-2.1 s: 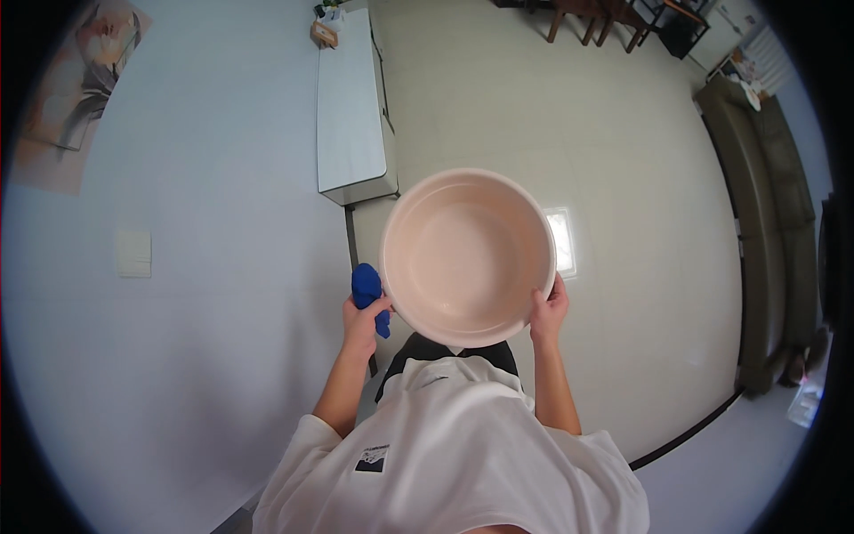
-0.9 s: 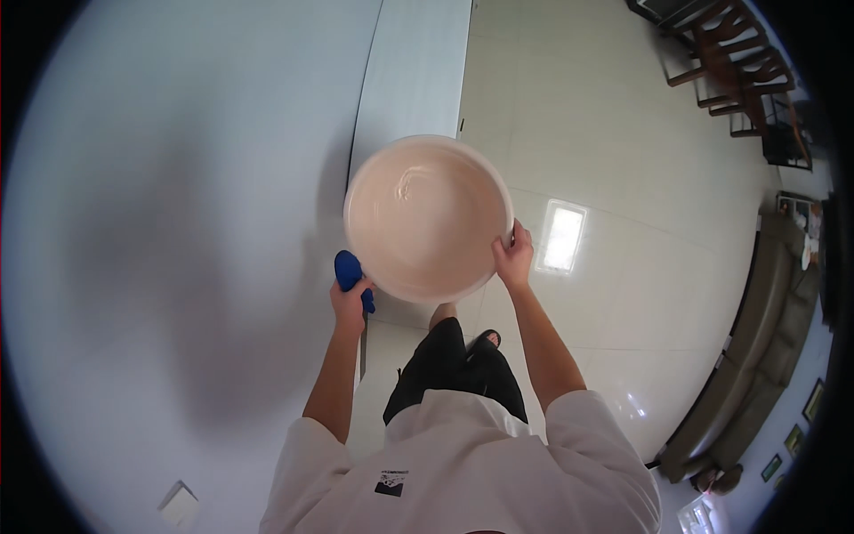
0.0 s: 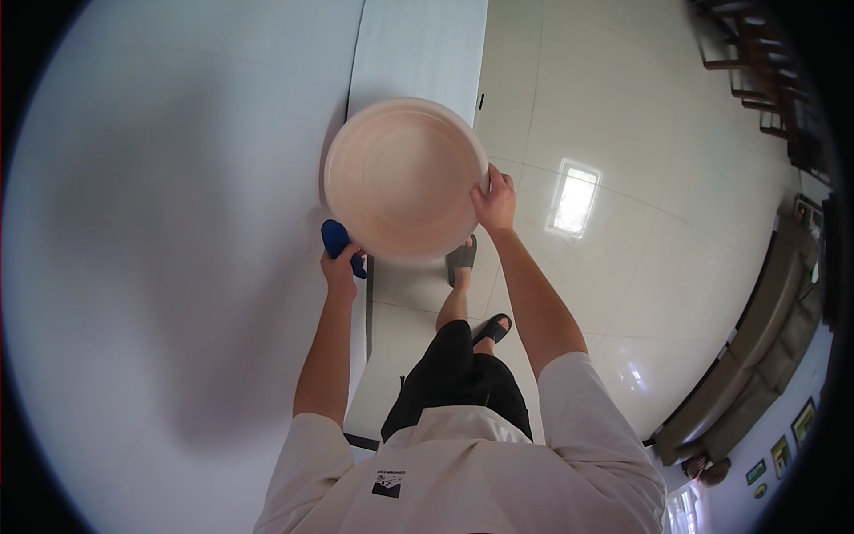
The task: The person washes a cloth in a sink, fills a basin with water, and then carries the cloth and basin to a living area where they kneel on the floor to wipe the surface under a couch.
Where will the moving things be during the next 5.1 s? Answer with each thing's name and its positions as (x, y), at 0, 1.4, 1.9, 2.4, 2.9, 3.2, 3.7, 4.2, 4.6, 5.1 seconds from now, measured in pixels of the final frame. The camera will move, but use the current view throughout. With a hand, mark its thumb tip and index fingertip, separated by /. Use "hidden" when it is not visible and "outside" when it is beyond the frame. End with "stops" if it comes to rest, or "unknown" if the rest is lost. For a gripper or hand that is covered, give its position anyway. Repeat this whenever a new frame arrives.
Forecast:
blue cloth: (338, 242) (441, 257) (679, 393) (710, 443) (741, 419) (748, 408) (739, 425) (733, 436) (734, 435) (740, 432)
left hand: (357, 244)/(352, 241) (463, 268)/(454, 263) (678, 399)/(679, 382) (718, 442)/(713, 438) (766, 383)/(757, 386) (762, 371)/(760, 365) (744, 422)/(738, 423) (738, 437)/(735, 435) (747, 421)/(749, 417) (752, 413)/(755, 414)
right hand: (476, 186)/(486, 164) (548, 309)/(550, 294) (665, 407)/(680, 393) (696, 453)/(697, 452) (723, 446)/(722, 445) (738, 436)/(742, 429) (735, 431)/(739, 428) (728, 442)/(728, 436) (722, 453)/(723, 448) (724, 451)/(725, 452)

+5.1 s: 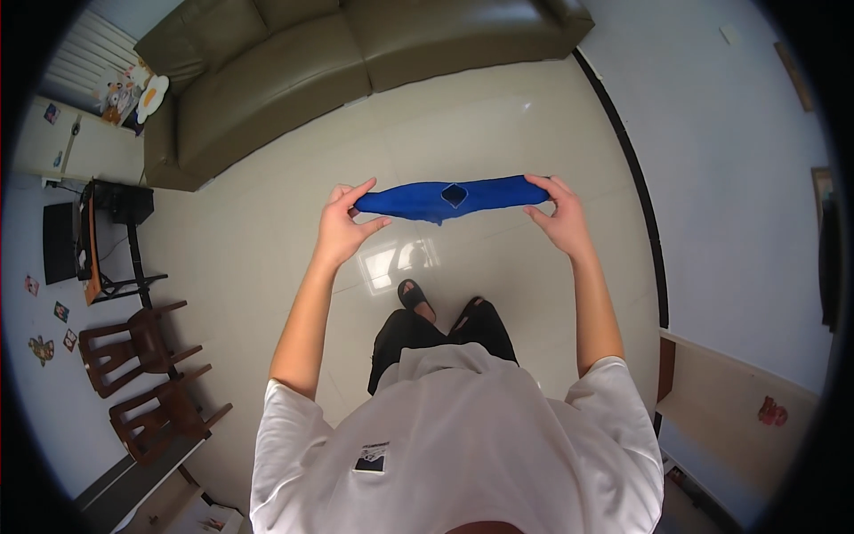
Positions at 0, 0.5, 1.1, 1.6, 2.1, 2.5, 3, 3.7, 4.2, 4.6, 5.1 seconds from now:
blue cloth: (451, 199) (502, 131) (527, 80) (538, 86) (532, 85) (524, 69) (524, 83) (510, 104) (519, 94) (533, 103) (495, 112)
left hand: (382, 217)/(376, 183) (425, 129)/(424, 126) (466, 106)/(461, 105) (477, 109)/(479, 113) (462, 102)/(463, 105) (455, 80)/(450, 71) (450, 77)/(455, 83) (468, 84)/(469, 94) (520, 90)/(529, 96) (516, 90)/(529, 97) (479, 69)/(499, 78)
right hand: (533, 202)/(534, 179) (572, 126)/(571, 121) (577, 66)/(574, 60) (580, 58)/(574, 51) (586, 61)/(581, 50) (587, 65)/(584, 58) (577, 61)/(573, 66) (554, 68)/(535, 82) (555, 63)/(538, 64) (557, 64)/(554, 54) (519, 99)/(495, 123)

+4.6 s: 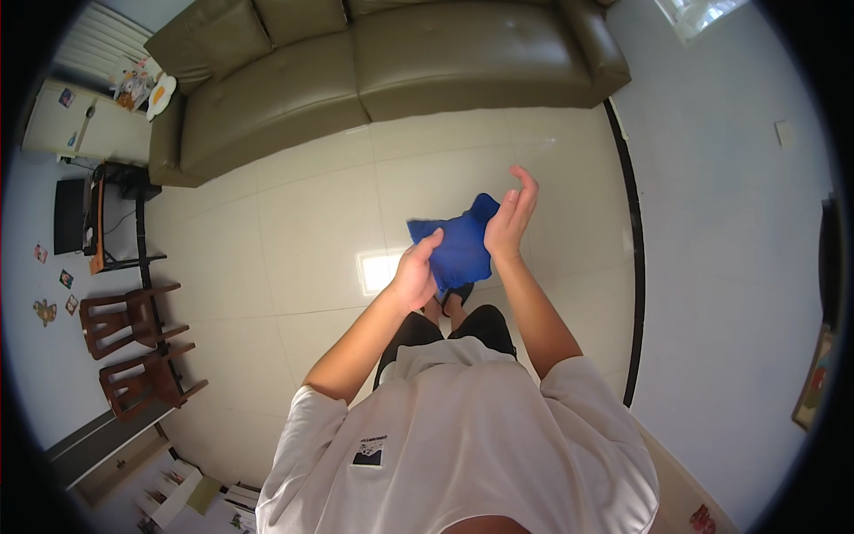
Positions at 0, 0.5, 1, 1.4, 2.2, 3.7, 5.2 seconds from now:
blue cloth: (458, 246) (424, 235) (428, 231) (439, 215) (438, 210) (439, 229) (523, 220)
left hand: (437, 230)/(459, 232) (387, 212)/(423, 210) (370, 222)/(391, 226) (370, 219)/(380, 196) (326, 206)/(361, 202) (402, 209)/(428, 213) (416, 215)/(408, 210)
right hand: (510, 190)/(515, 170) (472, 206)/(443, 225) (484, 216)/(475, 199) (521, 201)/(516, 171) (544, 184)/(530, 177) (468, 212)/(444, 215) (530, 214)/(528, 213)

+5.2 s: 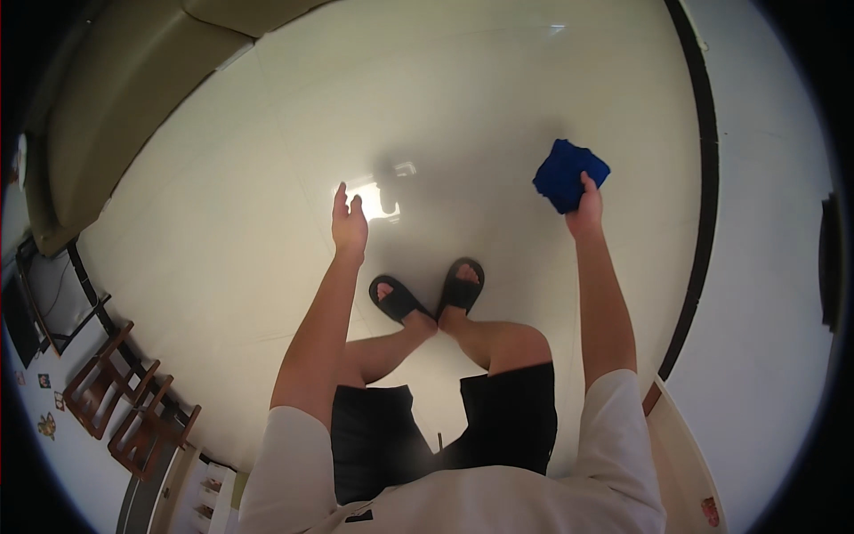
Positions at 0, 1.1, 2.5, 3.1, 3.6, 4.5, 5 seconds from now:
blue cloth: (568, 175) (556, 113) (398, 48) (430, 22) (521, 18) (461, 10) (486, 12)
left hand: (356, 194)/(342, 182) (409, 112)/(394, 88) (365, 85)/(342, 70) (370, 88)/(345, 73) unknown
right hand: (584, 166)/(576, 161) (529, 106)/(565, 98) (378, 64)/(383, 36) (409, 29)/(421, 4) (504, 13)/(529, 1) (444, 14)/outside (471, 12)/outside

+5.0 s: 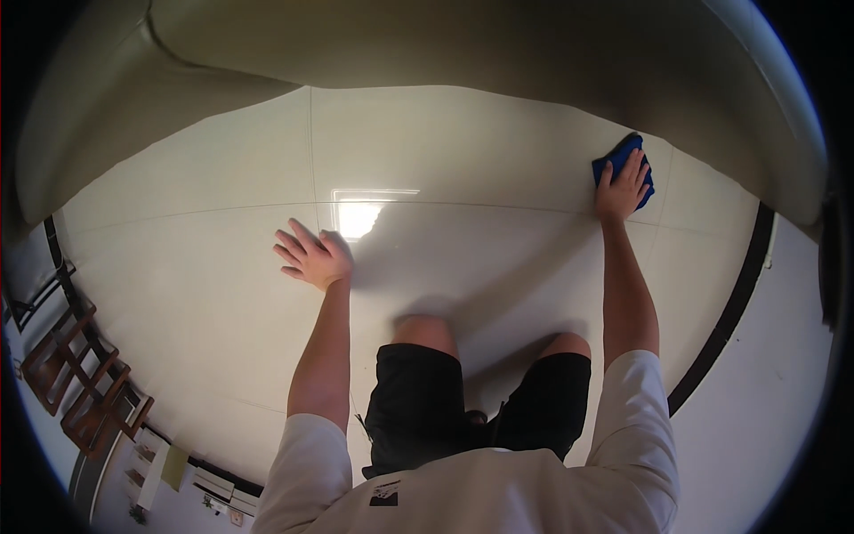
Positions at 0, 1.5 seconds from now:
blue cloth: (623, 172) (560, 130)
right hand: (608, 160)/(637, 147) (542, 128)/(561, 97)

